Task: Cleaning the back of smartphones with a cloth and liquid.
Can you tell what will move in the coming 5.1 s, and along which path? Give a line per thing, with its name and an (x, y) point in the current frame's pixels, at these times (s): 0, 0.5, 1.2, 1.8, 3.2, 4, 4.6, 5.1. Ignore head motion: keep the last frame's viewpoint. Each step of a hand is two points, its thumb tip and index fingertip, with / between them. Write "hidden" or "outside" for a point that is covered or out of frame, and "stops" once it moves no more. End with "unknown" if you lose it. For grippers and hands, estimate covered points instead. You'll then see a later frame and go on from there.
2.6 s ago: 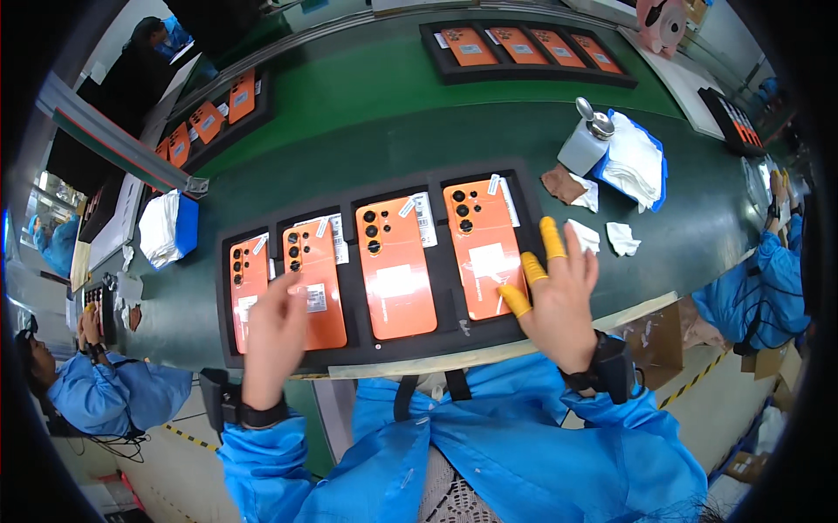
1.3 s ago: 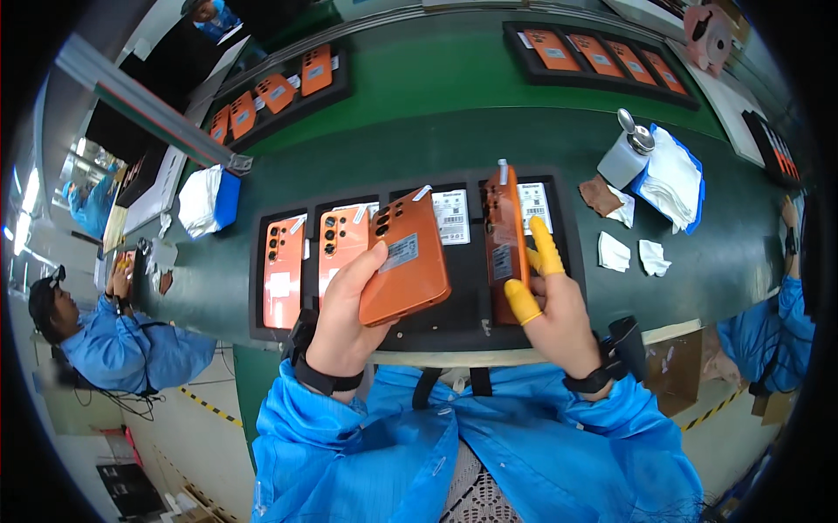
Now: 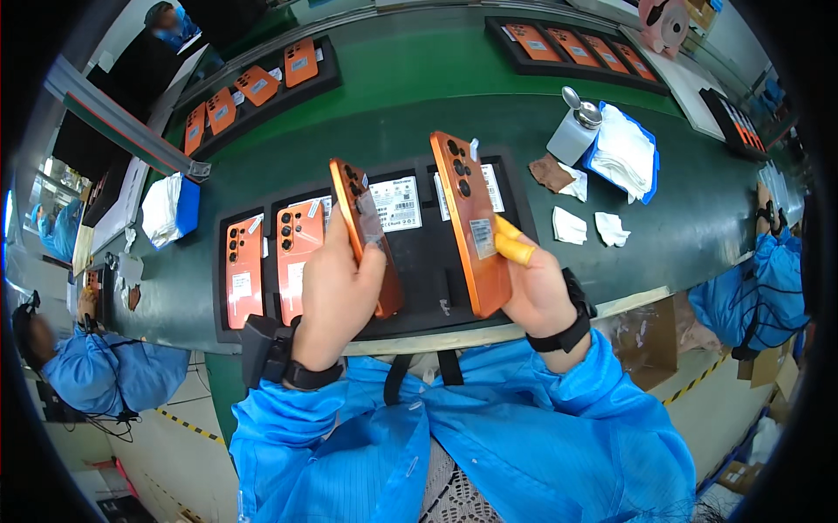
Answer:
orange smartphone: (470, 224) (470, 227) (495, 224) (461, 222) (464, 199) stops
orange smartphone: (367, 238) (382, 235) (342, 242) (302, 267) (380, 209) stops
orange smartphone: (301, 261) (301, 261) (301, 261) (301, 261) (301, 261) (278, 259) (304, 265) (312, 244)
left hand: (369, 246)/(355, 201) (399, 235)/(367, 205) (332, 268)/(319, 245) (283, 250)/(308, 207) (235, 271)/(231, 264) (242, 264)/(245, 282) (202, 273)/(215, 268) (212, 265)/(230, 255)
right hand: (500, 233)/(474, 209) (494, 231)/(466, 217) (512, 248)/(504, 208) (485, 263)/(497, 211) (370, 310)/(361, 265) (271, 328)/(281, 268) (307, 282)/(319, 241) (327, 252)/(323, 215)

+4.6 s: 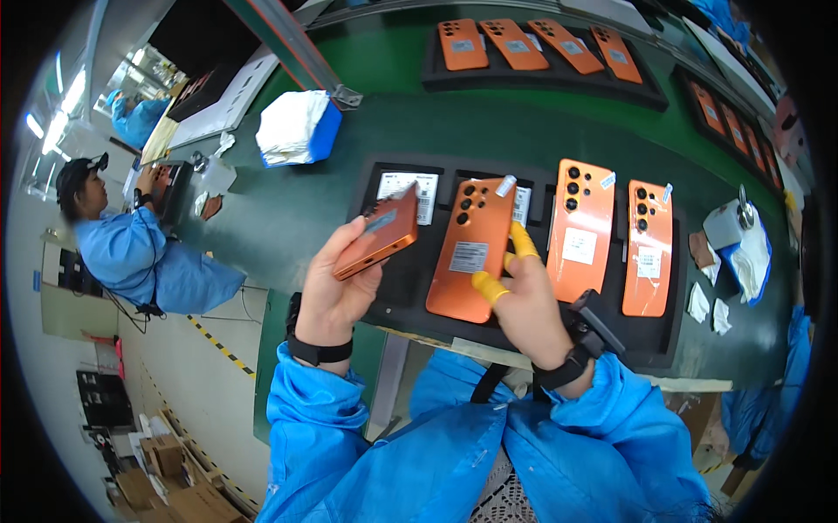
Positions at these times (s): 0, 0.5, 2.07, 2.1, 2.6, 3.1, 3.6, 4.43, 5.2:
orange smartphone: (470, 250) (503, 237) (545, 246) (542, 239) (480, 204) stops
orange smartphone: (377, 235) (394, 223) (428, 206) (416, 206) (395, 196) stops
clear protective films: hidden hidden hidden hidden hidden hidden (644, 240) (575, 205) (506, 200)
left hand: (341, 216)/(361, 216) (364, 213)/(387, 208) (401, 242)/(381, 197) (395, 239)/(372, 194) (379, 208)/(371, 178) (564, 319)/(574, 265) (615, 312)/(628, 238) (551, 306)/(545, 235) (496, 286)/(459, 235)
right hand: (479, 272)/(495, 230) (532, 255)/(523, 209) (566, 244)/(541, 216) (564, 242)/(543, 212) (492, 229)/(504, 194) (669, 197)/(672, 183) (654, 225)/(659, 221) (604, 178)/(612, 154) (507, 145)/(509, 99)

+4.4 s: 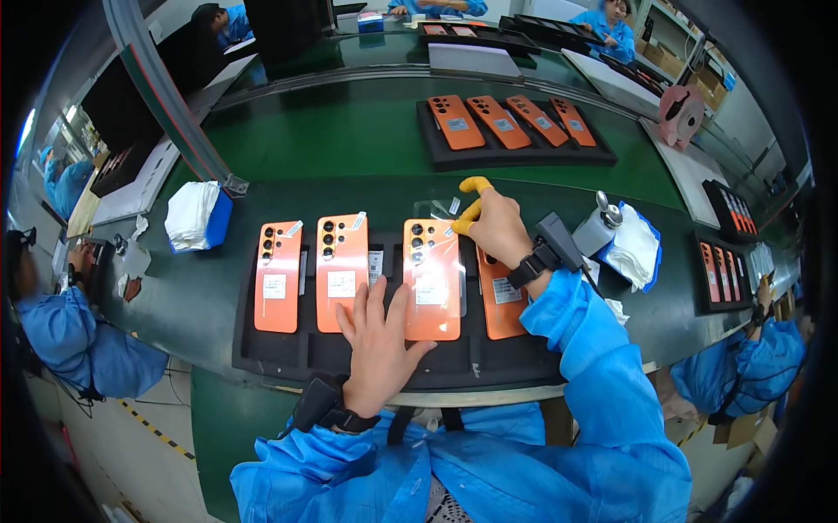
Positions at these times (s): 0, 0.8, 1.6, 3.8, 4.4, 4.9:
clear protective films: (436, 255) (373, 263) (210, 297) (643, 435) (617, 403) (596, 408)
left hand: (428, 347)/(404, 286) (372, 338)/(332, 299) (359, 332)/(305, 288) (264, 311)/(242, 291) (247, 311)/(228, 286) (253, 314)/(230, 289)
right hand: (459, 224)/(465, 201) (366, 214)/(367, 173) (220, 255)/(201, 190) (645, 438)/(645, 439) (615, 418)/(613, 419) (620, 410)/(624, 409)

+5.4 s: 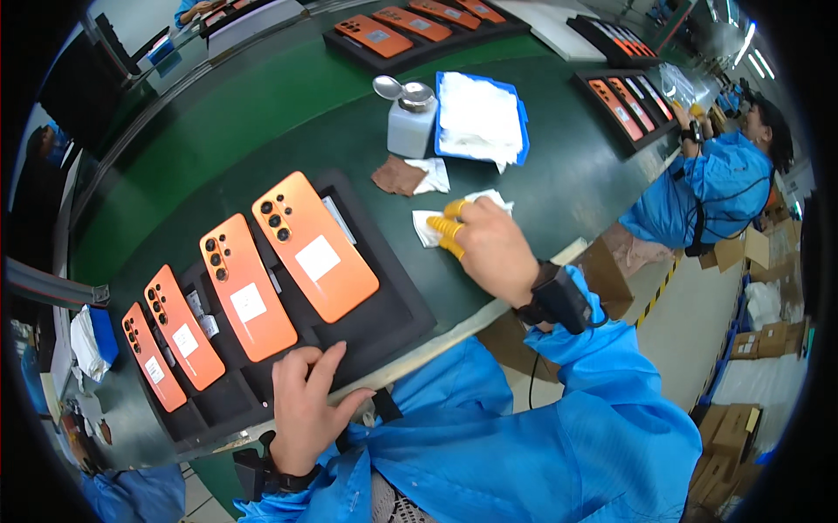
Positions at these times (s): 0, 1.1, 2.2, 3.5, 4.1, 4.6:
small white cleaning cloth: (429, 228) (317, 249) (304, 208) (307, 233) (327, 182) (311, 204)
left hand: (360, 393)/(337, 352) (390, 363)/(356, 308) (386, 361)/(359, 314) (381, 362)/(359, 317) stops
right hand: (450, 241)/(445, 229) (330, 253)/(303, 242) (318, 222)/(291, 215) (316, 230)/(319, 219) (331, 199)/(331, 193) (321, 213)/(326, 213)

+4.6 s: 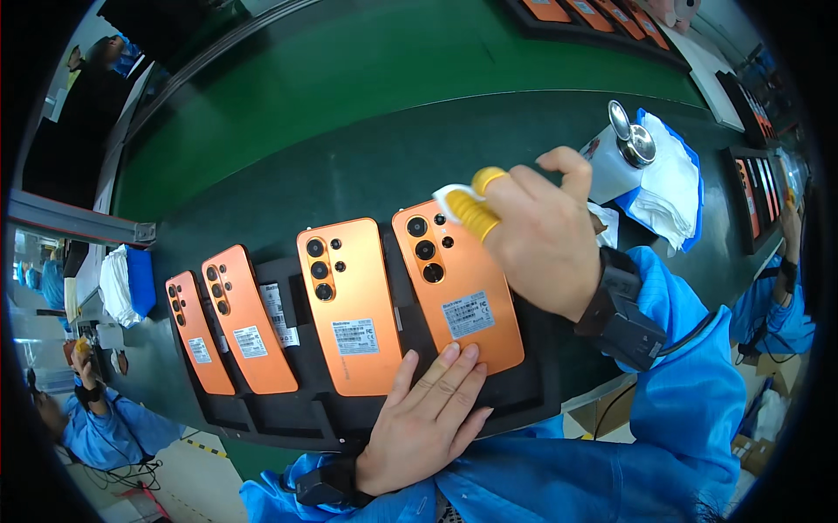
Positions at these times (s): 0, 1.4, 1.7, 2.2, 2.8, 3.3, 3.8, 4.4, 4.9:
small white cleaning cloth: (452, 200) (442, 210) (454, 170) (497, 223) (492, 226) (472, 200) (458, 186) (657, 130) (352, 289)
left hand: (481, 415)/(481, 370) (479, 416)/(479, 371) (479, 415)/(478, 370) (478, 414)/(479, 371) (477, 411)/(477, 369) (475, 408)/(478, 367) (475, 410)/(477, 368) (421, 407)/(398, 364) (414, 411)/(387, 365)
right hand: (482, 237)/(488, 238) (482, 231)/(485, 220) (476, 209)/(485, 204) (510, 264)/(512, 270) (507, 264)/(507, 272) (484, 242)/(488, 248) (491, 215)/(491, 221) (674, 181)/(665, 158) (393, 304)/(372, 293)

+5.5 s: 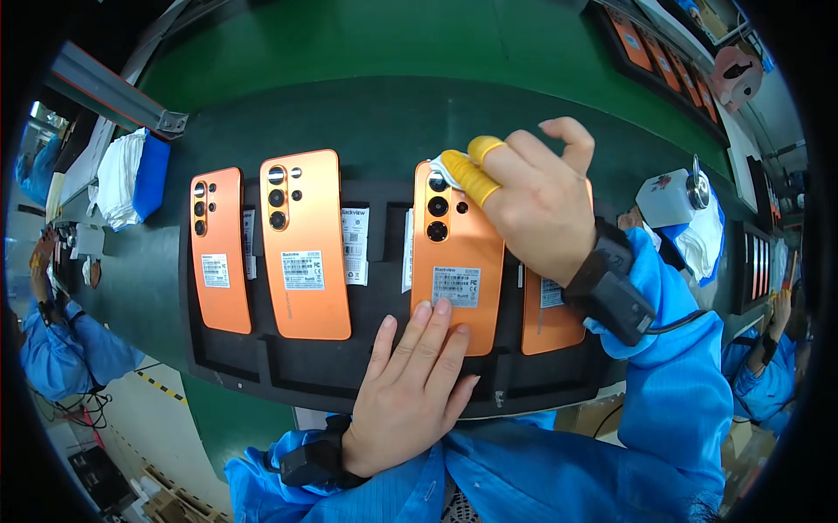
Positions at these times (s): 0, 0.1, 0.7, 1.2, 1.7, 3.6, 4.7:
small white cleaning cloth: (444, 170) (428, 198) (449, 146) (461, 198) (434, 145) (424, 174) (299, 145)
right hand: (480, 199)/(480, 197) (475, 221)/(473, 212) (478, 184)/(482, 189) (484, 229)/(481, 208) (463, 171)/(479, 169) (460, 205)/(469, 210) (328, 162)/(331, 162)

